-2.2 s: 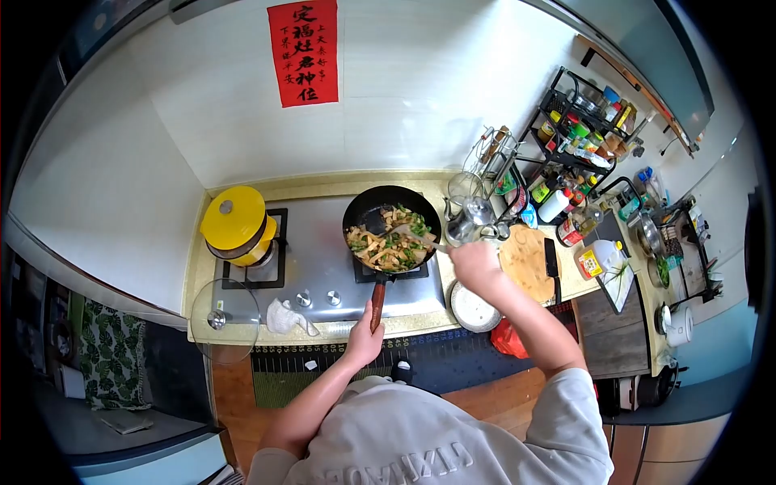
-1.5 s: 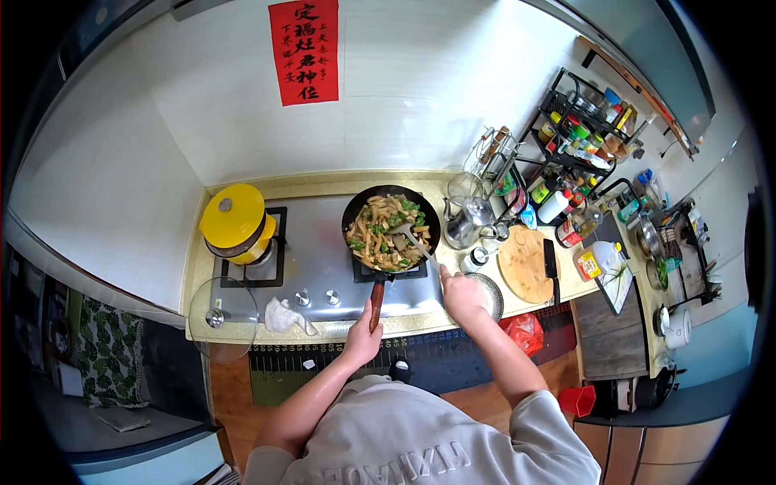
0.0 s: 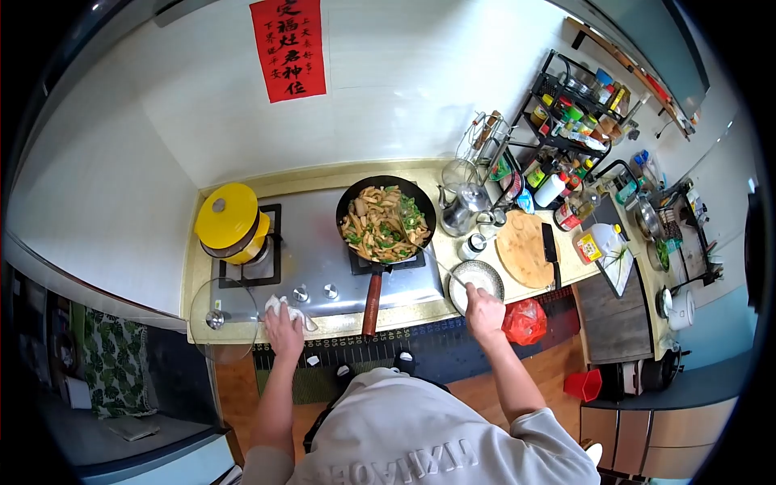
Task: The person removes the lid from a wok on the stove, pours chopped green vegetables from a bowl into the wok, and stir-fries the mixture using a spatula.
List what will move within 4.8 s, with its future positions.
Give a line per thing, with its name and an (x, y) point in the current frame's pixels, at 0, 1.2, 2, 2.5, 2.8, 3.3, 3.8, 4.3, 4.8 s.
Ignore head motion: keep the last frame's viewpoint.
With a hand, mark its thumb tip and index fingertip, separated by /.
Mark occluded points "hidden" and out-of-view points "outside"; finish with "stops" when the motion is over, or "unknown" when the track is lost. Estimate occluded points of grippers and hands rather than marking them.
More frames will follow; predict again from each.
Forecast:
metal spatula: (436, 262) (403, 241) (412, 237) (406, 245) (404, 242) (424, 242) (416, 222) (429, 211) (430, 201)
left hand: (297, 320)/(285, 305) (367, 319)/(359, 300) (365, 326)/(360, 307) (361, 328)/(358, 308) (369, 331)/(358, 305) (378, 332)/(362, 298) (379, 331)/(364, 297) (380, 326)/(366, 295) (379, 314)/(363, 289)
right hand: (475, 298)/(471, 287) (443, 259)/(448, 260) (420, 272)/(423, 273) (409, 283)/(410, 283) (411, 283)/(421, 270) (430, 279)/(432, 268) (432, 264)/(431, 249) (466, 242)/(461, 239) (464, 180)/(467, 179)

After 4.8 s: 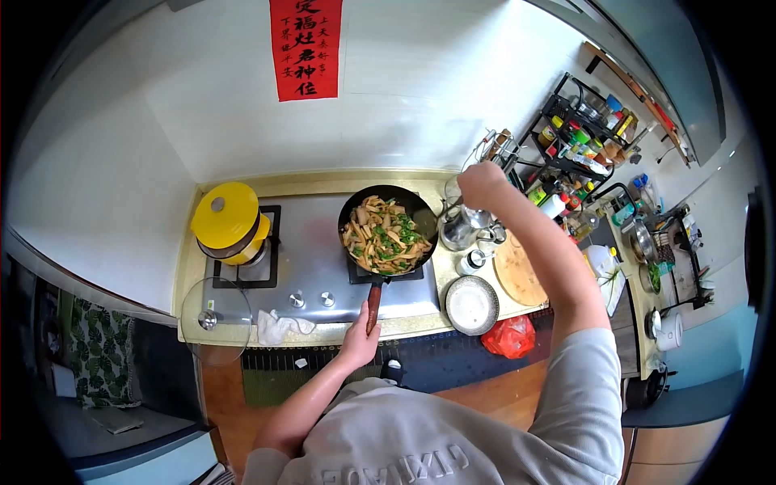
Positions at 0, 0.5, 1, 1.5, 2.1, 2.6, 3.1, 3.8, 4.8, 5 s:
metal spatula: (436, 217) (424, 248) (419, 241) (427, 199) (427, 259) (430, 255) (424, 242) (428, 240) (412, 274) (405, 257)
right hand: (473, 198)/(475, 197) (452, 258)/(453, 261) (462, 263)/(456, 248) (470, 203)/(471, 202) (458, 261)/(464, 261) (457, 265)/(461, 271) (452, 259)/(459, 262) (480, 273)/(473, 255) (444, 309)/(440, 294) (430, 295)/(426, 278)

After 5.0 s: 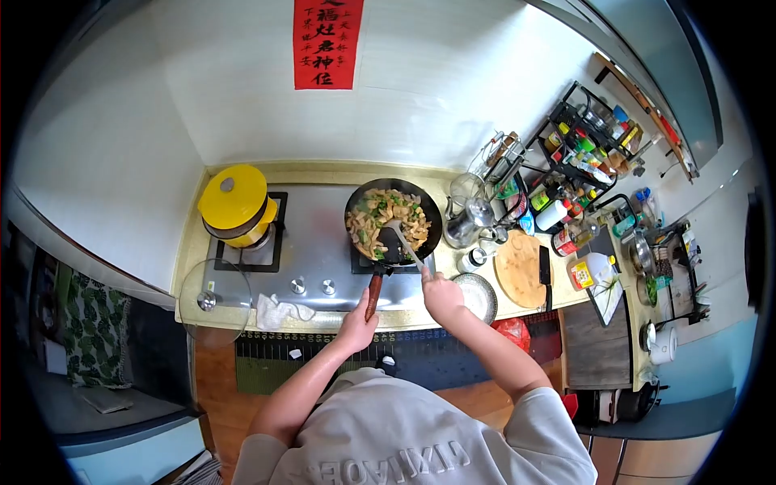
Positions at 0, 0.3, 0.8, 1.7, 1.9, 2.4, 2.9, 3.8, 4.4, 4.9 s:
metal spatula: (409, 249) (401, 250) (439, 228) (408, 212) (406, 226) (441, 241) (448, 215) (417, 209) (406, 224) (436, 221)
right hand: (431, 288)/(428, 270) (433, 281)/(422, 265) (489, 248)/(480, 243) (436, 241)/(428, 229) (433, 254)/(431, 253) (487, 252)/(486, 257) (481, 253)/(477, 250) (451, 240)/(442, 233) (452, 242)/(437, 227) (476, 237)/(471, 236)

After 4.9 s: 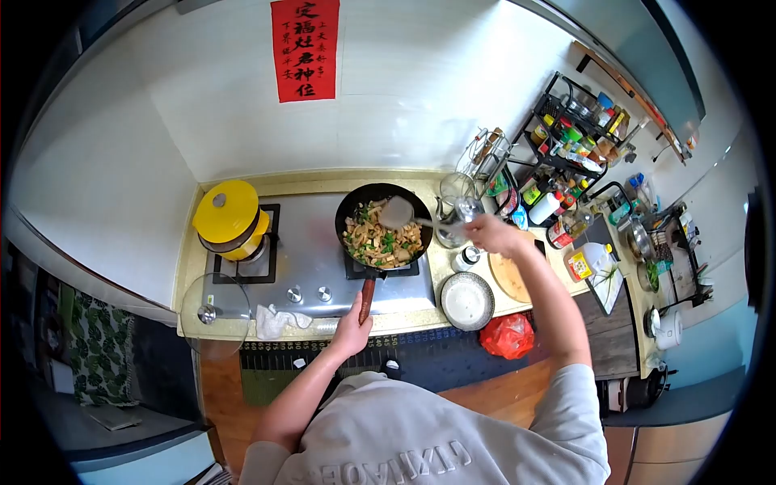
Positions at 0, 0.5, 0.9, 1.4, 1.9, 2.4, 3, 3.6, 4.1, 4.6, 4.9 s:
metal spatula: (423, 222) (408, 237) (425, 236) (425, 259) (413, 239) (409, 230) (424, 235) (409, 242) (406, 228) (405, 250) (400, 251)
right hand: (464, 235)/(459, 234) (449, 233)/(459, 235) (451, 206)/(457, 199) (451, 267)/(456, 271) (429, 254)/(434, 250) (448, 246)/(449, 237) (452, 214)/(459, 210) (428, 253)/(434, 257) (455, 230)/(459, 232) (434, 245)/(440, 245) (419, 266)/(421, 270)

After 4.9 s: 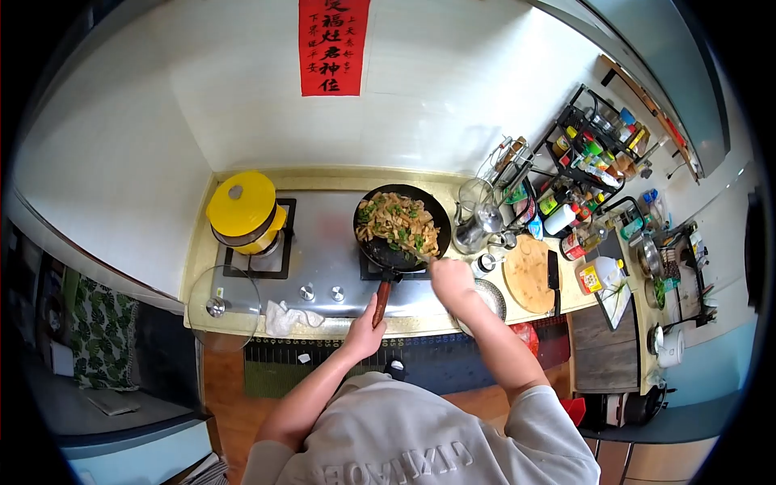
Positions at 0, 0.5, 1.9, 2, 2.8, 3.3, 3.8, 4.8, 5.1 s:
metal spatula: (420, 256) (441, 248) (438, 246) (429, 246) (448, 251) (437, 250) (418, 254) (416, 232) (452, 219)
right hand: (437, 273)/(439, 276) (487, 260)/(487, 262) (471, 224)/(475, 227) (456, 219)/(459, 221) (468, 270)/(469, 269) (450, 275)/(451, 271) (451, 298)/(446, 279) (444, 260)/(445, 259) (501, 242)/(500, 241)

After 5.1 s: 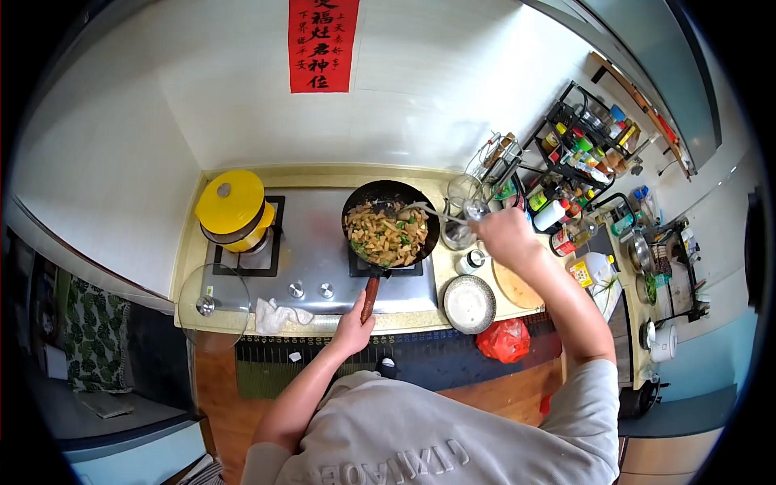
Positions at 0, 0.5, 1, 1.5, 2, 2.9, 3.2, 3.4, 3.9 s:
metal spatula: (440, 215) (439, 220) (451, 222) (418, 207) (445, 213) (417, 234) (416, 229) (418, 214) (413, 219)
right hand: (489, 236)/(488, 236) (480, 232)/(483, 235) (493, 224)/(490, 224) (456, 231)/(449, 227) (479, 246)/(478, 242) (435, 251)/(426, 235) (456, 252)/(447, 236) (462, 240)/(450, 221) (447, 237)/(438, 229)

